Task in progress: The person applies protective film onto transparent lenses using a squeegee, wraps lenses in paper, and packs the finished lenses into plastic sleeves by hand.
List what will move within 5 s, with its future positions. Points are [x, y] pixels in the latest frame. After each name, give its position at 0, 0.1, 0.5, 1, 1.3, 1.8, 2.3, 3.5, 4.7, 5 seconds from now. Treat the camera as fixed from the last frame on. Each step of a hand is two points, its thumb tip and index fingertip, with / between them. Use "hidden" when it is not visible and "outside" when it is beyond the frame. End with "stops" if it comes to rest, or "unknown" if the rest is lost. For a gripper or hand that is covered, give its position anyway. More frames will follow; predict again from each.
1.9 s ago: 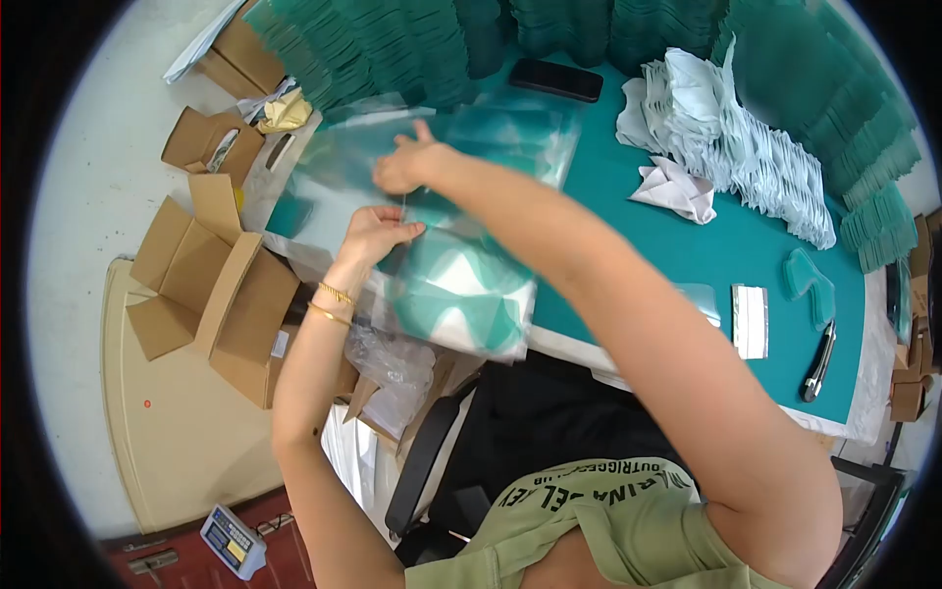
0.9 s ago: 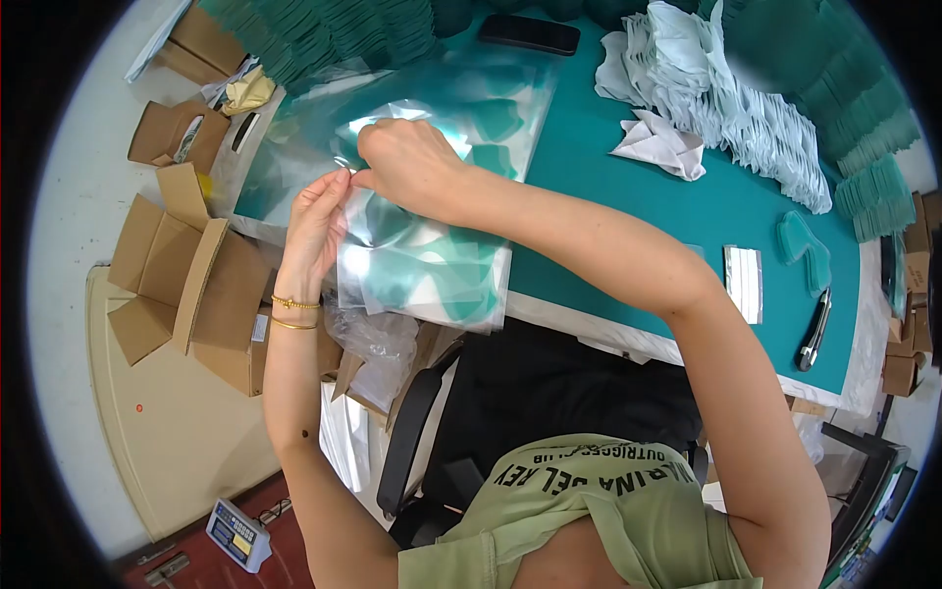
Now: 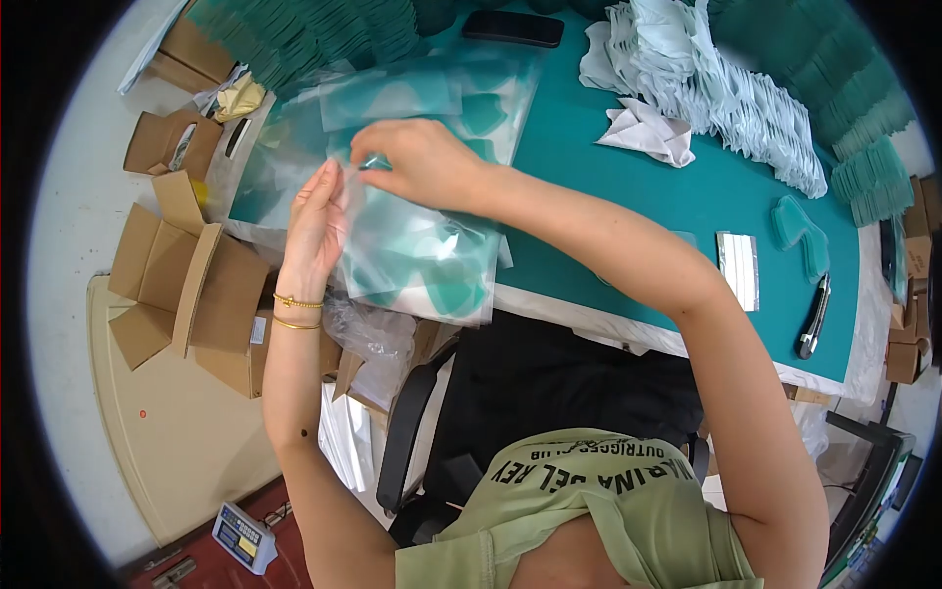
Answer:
teal lens-shaped protective film: hidden hidden hidden hidden hidden [411, 88] hidden [667, 243] stops
clear plastic sheet with teal films: [415, 206] [418, 209] [432, 211] [425, 210] [420, 206] [416, 197] [536, 161] stops
left hand: [330, 169]/[337, 160] [338, 182]/[343, 167] [346, 237]/[346, 224] [363, 187]/[372, 179] [362, 184]/[370, 173] [349, 187]/[357, 185] [325, 105]/[377, 100] [602, 237]/[595, 221] [605, 231]/[591, 213] [604, 231]/[591, 213]
right hand: [369, 184]/[363, 165] [374, 172]/[367, 148] [384, 149]/[387, 130] [375, 183]/[373, 165] [368, 172]/[368, 160] [424, 52]/[427, 52] [453, 73]/[466, 56] [718, 274]/[713, 284] [710, 269]/[706, 282] [711, 269]/[706, 281]

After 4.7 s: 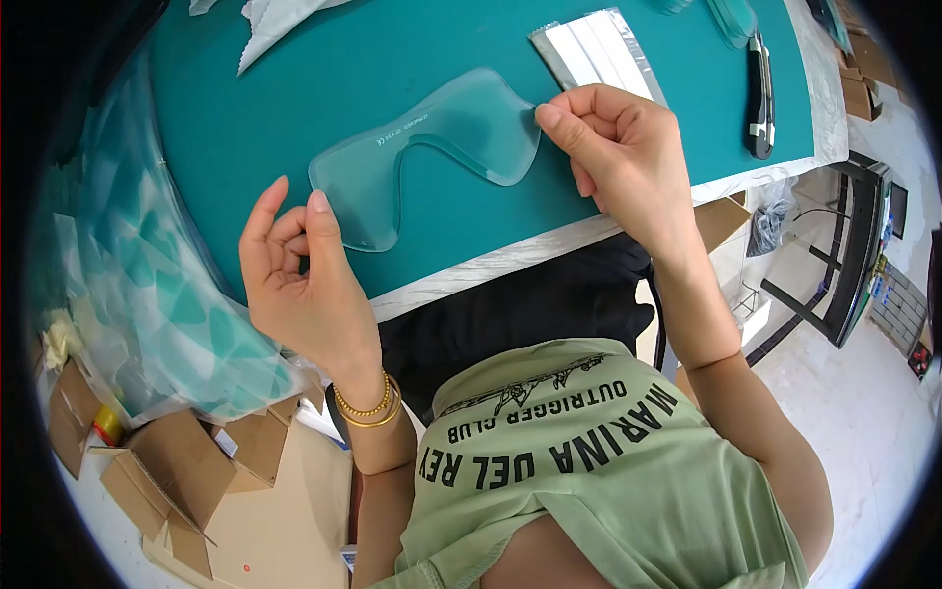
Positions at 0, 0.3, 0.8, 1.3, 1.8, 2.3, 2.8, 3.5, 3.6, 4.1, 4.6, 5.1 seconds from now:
silver rectangular squeegee: [598, 62] [598, 62] [598, 62] [598, 62] [600, 83] [545, 89] [559, 106] [493, 77] [598, 49] [433, 79] [421, 68] [385, 69]
teal lens-shaped protective film: [419, 130] [421, 130] [420, 129] [419, 130] [418, 133] [419, 133] [423, 130] [422, 126] [419, 128] [387, 144] [388, 142] [379, 152]
left hand: [316, 197]/[285, 185] [316, 196]/[284, 184] [316, 196]/[282, 182] [317, 195]/[284, 180] [318, 196]/[287, 181] [317, 197]/[289, 180] [315, 196]/[284, 176] [309, 187]/[256, 164] [307, 200]/[262, 179] [313, 207]/[273, 184] [309, 217]/[276, 188] [309, 220]/[277, 193]
right hand: [543, 115]/[550, 133] [545, 115]/[550, 132] [544, 115]/[549, 133] [535, 121]/[549, 135] [608, 79]/[657, 52] [558, 100]/[606, 102] [579, 113]/[622, 129] [521, 80]/[552, 61] [603, 54]/[615, 51] [458, 83]/[483, 45] [430, 69]/[459, 31] [389, 81]/[412, 42]

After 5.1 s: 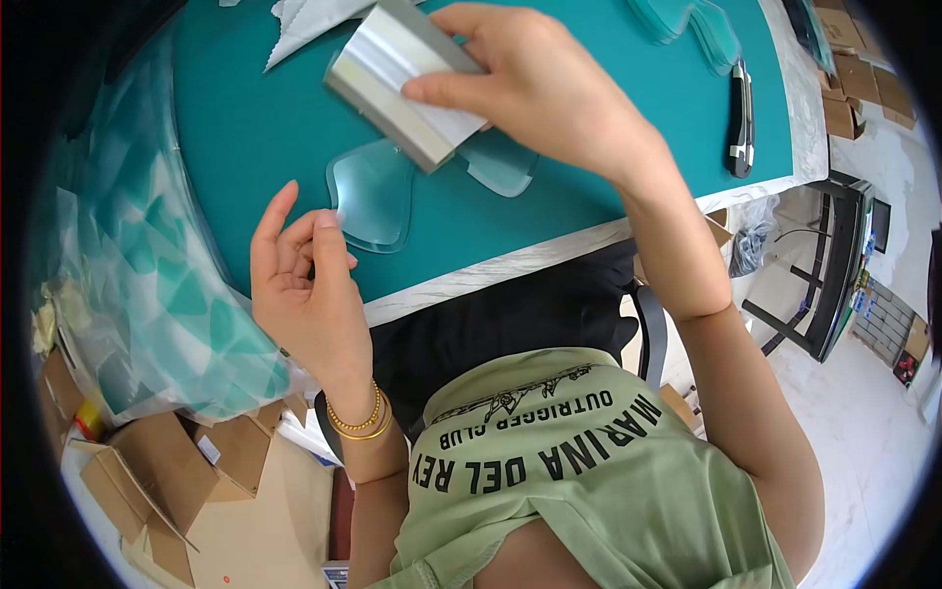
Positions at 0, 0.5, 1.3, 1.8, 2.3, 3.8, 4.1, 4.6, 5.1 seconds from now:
silver rectangular squeegee: [408, 82] [351, 184] [373, 205] [574, 80] stops
transparent goggle lens: [396, 159] hidden hidden [424, 144] [642, 5] hidden hidden hidden hidden
teal lens-shaped protective film: [395, 159] hidden hidden [427, 146] [667, 5] hidden hidden hidden hidden
left hand: [325, 216]/[294, 189] [290, 255]/[265, 229] [271, 289]/[252, 262] [267, 288]/[256, 257] [217, 287]/[212, 252] unknown
right hand: [417, 93]/[435, 59] [370, 184]/[375, 140] [394, 201]/[388, 152] [486, 147]/[467, 96] [692, 23]/outside unknown

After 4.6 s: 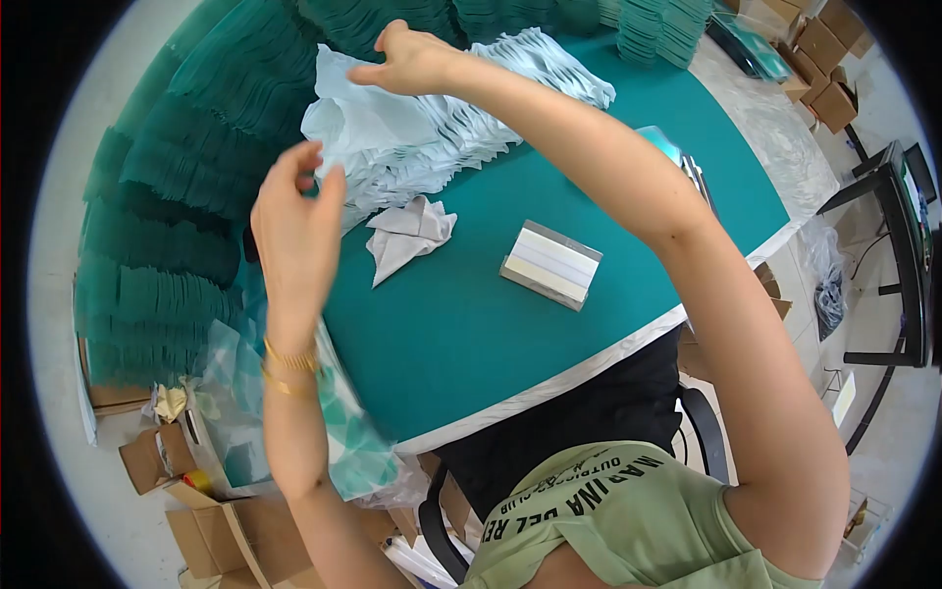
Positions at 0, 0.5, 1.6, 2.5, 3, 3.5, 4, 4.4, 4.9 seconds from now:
transparent goggle lens: hidden hidden [453, 204] [460, 285] [463, 319] stops
teal lens-shaped protective film: hidden hidden hidden hidden hidden [244, 396] [277, 395] [326, 392] [520, 425]
clear plastic sheet with teal films: [336, 409] [336, 409] [336, 409] [336, 409] [276, 450] [295, 435] [317, 386] stops
pale blue wrapping paper sheet: [361, 106] [369, 89] hidden hidden hidden hidden hidden hidden hidden
left hand: [333, 165]/[319, 148] [401, 62]/[396, 44] [266, 378]/[271, 365] [253, 446]/[249, 438] [237, 423]/[239, 418] [247, 415]/[241, 398] [228, 400]/[219, 381] [306, 408]/[307, 399] [477, 452]/[468, 441]
right hand: [353, 86]/[390, 49] [367, 28]/[365, 18] [400, 238]/[385, 210] [350, 409]/[337, 403] [251, 414]/[246, 408] [227, 377]/[230, 374] [231, 306]/[232, 299] [369, 382]/[359, 316] [571, 370]/[571, 366]

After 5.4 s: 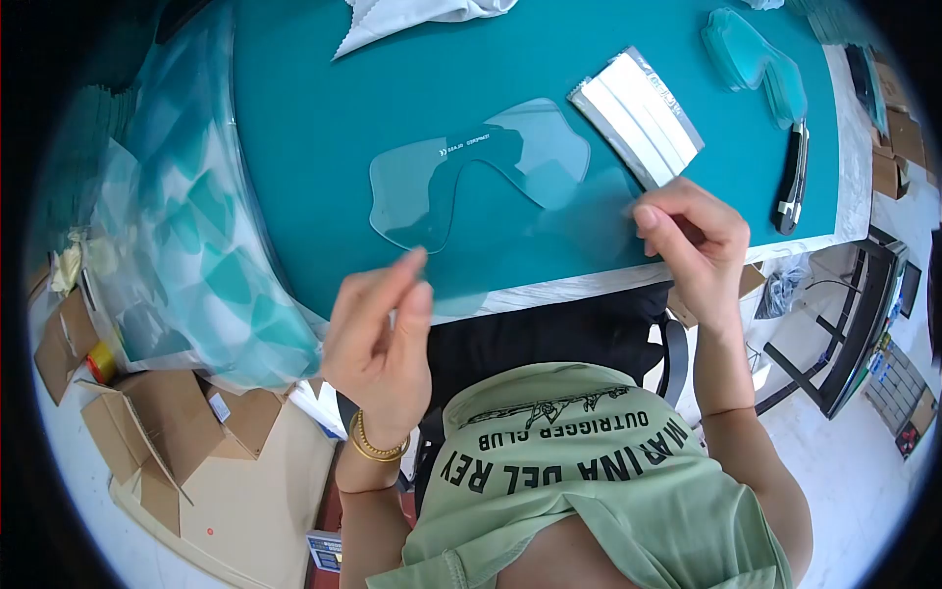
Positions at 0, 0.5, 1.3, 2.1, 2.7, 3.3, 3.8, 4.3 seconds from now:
silver rectangular squeegee: [636, 119] [636, 119] [636, 119] [636, 119] [637, 129] [623, 132] [576, 128] [521, 116]
teal lens-shaped protective film: [537, 243] [477, 150] [475, 147] [474, 145] [475, 144] [475, 144] [474, 147] [458, 152]
left hand: [422, 285]/[410, 257] [382, 193]/[347, 165] [383, 187]/[344, 166] [384, 187]/[353, 165] [386, 187]/[355, 164] [386, 189]/[355, 166] [386, 190]/[352, 161] [384, 182]/[337, 149]
right hand: [635, 212]/[633, 212] [587, 151]/[591, 169] [583, 152]/[587, 165] [583, 157]/[588, 168] [654, 134]/[699, 110] [618, 144]/[655, 123] [594, 147]/[619, 125] [545, 133]/[579, 126]

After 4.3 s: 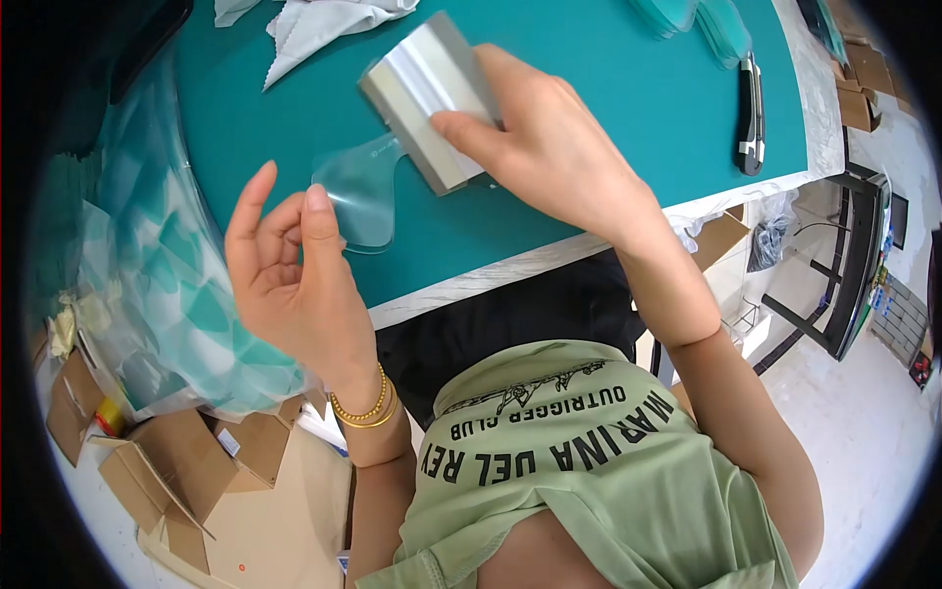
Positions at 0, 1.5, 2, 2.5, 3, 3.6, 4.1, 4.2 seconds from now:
silver rectangular squeegee: [434, 103] [346, 172] [344, 184] [525, 80] [581, 88] stops
transparent goggle lens: [387, 149] [387, 149] [387, 149] [387, 149] [391, 169] outside outside outside
teal lens-shaped protective film: [384, 150] [387, 170] [387, 170] [387, 170] [390, 169] outside outside outside
left hand: [314, 192]/[271, 171] [270, 275]/[240, 249] [244, 302]/[218, 277] [264, 293]/[247, 264] [240, 316]/[226, 285] [142, 149]/[141, 104] unknown
right hand: [460, 113]/[497, 101] [359, 188]/[396, 165] [361, 193]/[385, 161] [548, 78]/[563, 90] [423, 156]/[405, 127] [732, 10]/outside outside unknown

